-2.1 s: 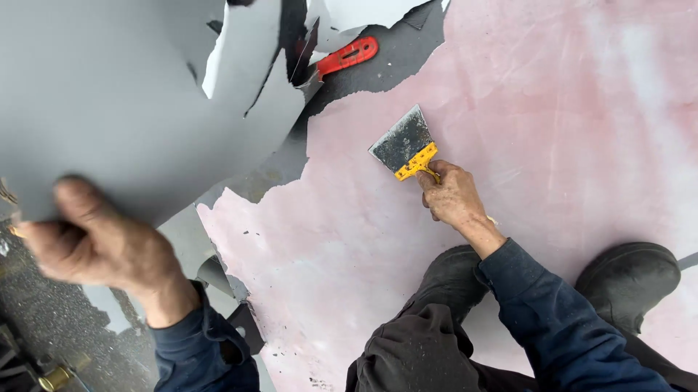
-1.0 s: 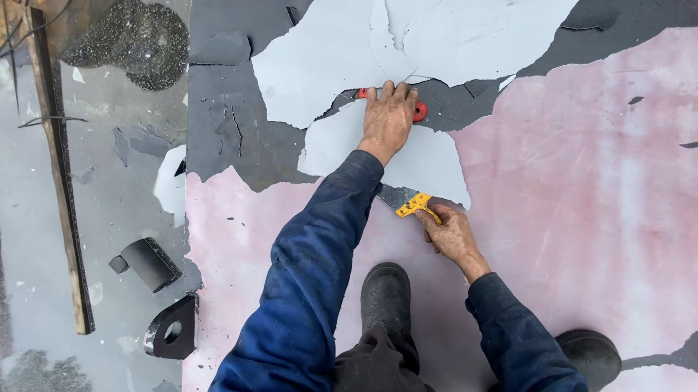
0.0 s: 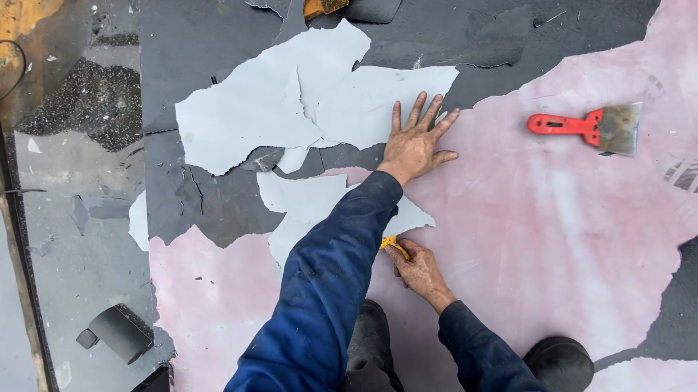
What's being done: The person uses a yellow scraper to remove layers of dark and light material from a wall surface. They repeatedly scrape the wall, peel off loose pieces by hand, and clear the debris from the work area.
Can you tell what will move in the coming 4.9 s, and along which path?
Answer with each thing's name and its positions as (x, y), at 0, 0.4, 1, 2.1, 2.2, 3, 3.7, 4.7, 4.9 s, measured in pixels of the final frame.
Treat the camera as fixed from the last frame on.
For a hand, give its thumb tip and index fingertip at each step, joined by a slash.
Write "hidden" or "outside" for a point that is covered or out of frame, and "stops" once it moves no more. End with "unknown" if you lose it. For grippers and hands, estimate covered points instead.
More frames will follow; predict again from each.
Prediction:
yellow-handled scraper: (389, 242) (413, 236) (293, 222) (363, 197) (351, 184) (361, 201) (412, 189) (416, 158) (495, 166)
broad white paint flake: (327, 216) (345, 224) (230, 175) (207, 170) stops
large cracked white paint sheet: (305, 100) (164, 113) (113, 200) stops
pointed white paint flake: (294, 158) (262, 196) (178, 217) (168, 232) stops
rounded white paint flake: hidden (324, 200) (218, 131) (193, 109) stops
left hand: (459, 152)/(451, 109) (253, 147)/(239, 128) (239, 219)/(217, 204) (326, 188)/(302, 168) (314, 184)/(290, 164) (314, 154)/(310, 135) (371, 174)/(344, 143) (387, 141)/(388, 132) (386, 148)/(388, 139)
right hand: (388, 248)/(388, 250) (415, 249)/(413, 258) (309, 233)/(311, 221) (368, 207)/(367, 207) (356, 194)/(355, 195) (369, 211)/(369, 209) (415, 201)/(412, 201) (423, 161)/(426, 171) (498, 174)/(521, 166)

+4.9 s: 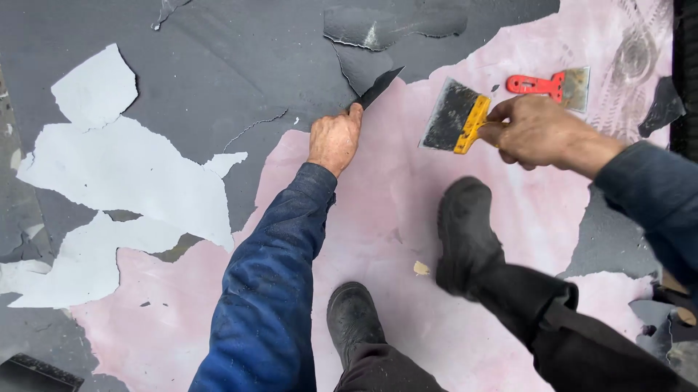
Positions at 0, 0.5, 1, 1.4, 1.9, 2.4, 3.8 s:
yellow-handled scraper: (471, 124) (399, 103) (374, 107) (372, 82) (396, 108) (420, 106) (435, 71)
gray and white paint flake: (376, 87) (363, 87) (318, 114) (208, 136) (80, 129) stops
left hand: (349, 119)/(349, 109) (337, 117)/(338, 108) (315, 106)/(309, 93) (239, 96)/(225, 93) (294, 97)/(282, 114) (402, 97)/(408, 113) (379, 38)/(378, 58)
right hand: (479, 131)/(493, 121) (408, 109)/(406, 116) (383, 112)/(378, 119) (383, 94)/(379, 93) (410, 117)/(407, 119) (423, 113)/(417, 123) (444, 81)/(437, 92)

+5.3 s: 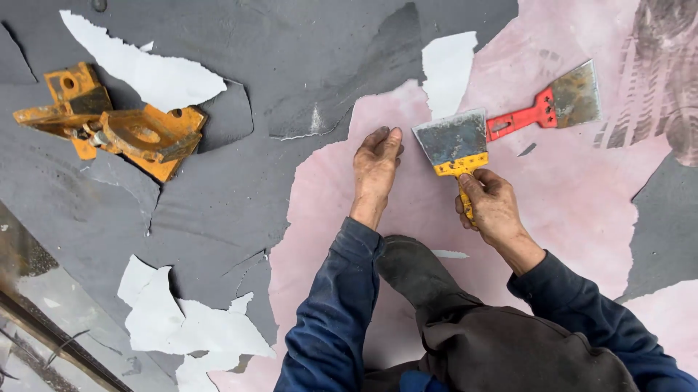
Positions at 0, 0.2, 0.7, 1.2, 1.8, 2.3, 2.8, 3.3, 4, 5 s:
yellow-handled scraper: (460, 163) (438, 64) (444, 124) (441, 95) (464, 87) (464, 69) (459, 29) (492, 30) (466, 14) (370, 167)
small tapered white paint flake: (448, 71) outside outside outside outside outside outside outside outside hidden
curved dark gray paint sheet: hidden hidden (448, 27) (441, 35) (459, 32) (460, 26) outside outside (186, 91) (186, 91)
left hand: (395, 132)/(389, 131) (394, 107)/(383, 104) (351, 123)/(352, 118) (420, 97)/(394, 68) (442, 73)/(446, 44) (427, 54)/(433, 29) (442, 11)/outside (228, 59)/(208, 32) (334, 167)/(305, 130) (304, 173)/(270, 147)
right hand: (463, 170)/(458, 175) (444, 92)/(440, 100) (446, 132)/(441, 140) (438, 104)/(432, 113) (457, 103)/(460, 107) (463, 79)/(454, 90) (474, 7)/(461, 10) (494, 37)/(485, 49) (463, 36)/(459, 51) (374, 182)/(377, 186)

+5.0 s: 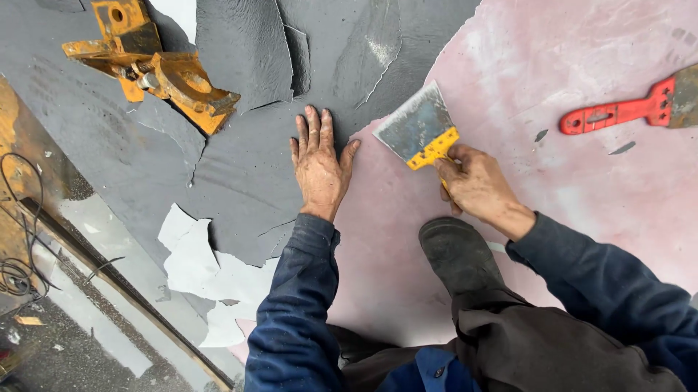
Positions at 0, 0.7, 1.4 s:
yellow-handled scraper: (432, 148) (393, 220) (359, 223)
left hand: (356, 145)/(322, 112) (272, 201)/(245, 175) (306, 288)/(269, 255)
right hand: (435, 166)/(436, 169) (400, 233)/(405, 234) (363, 234)/(366, 233)

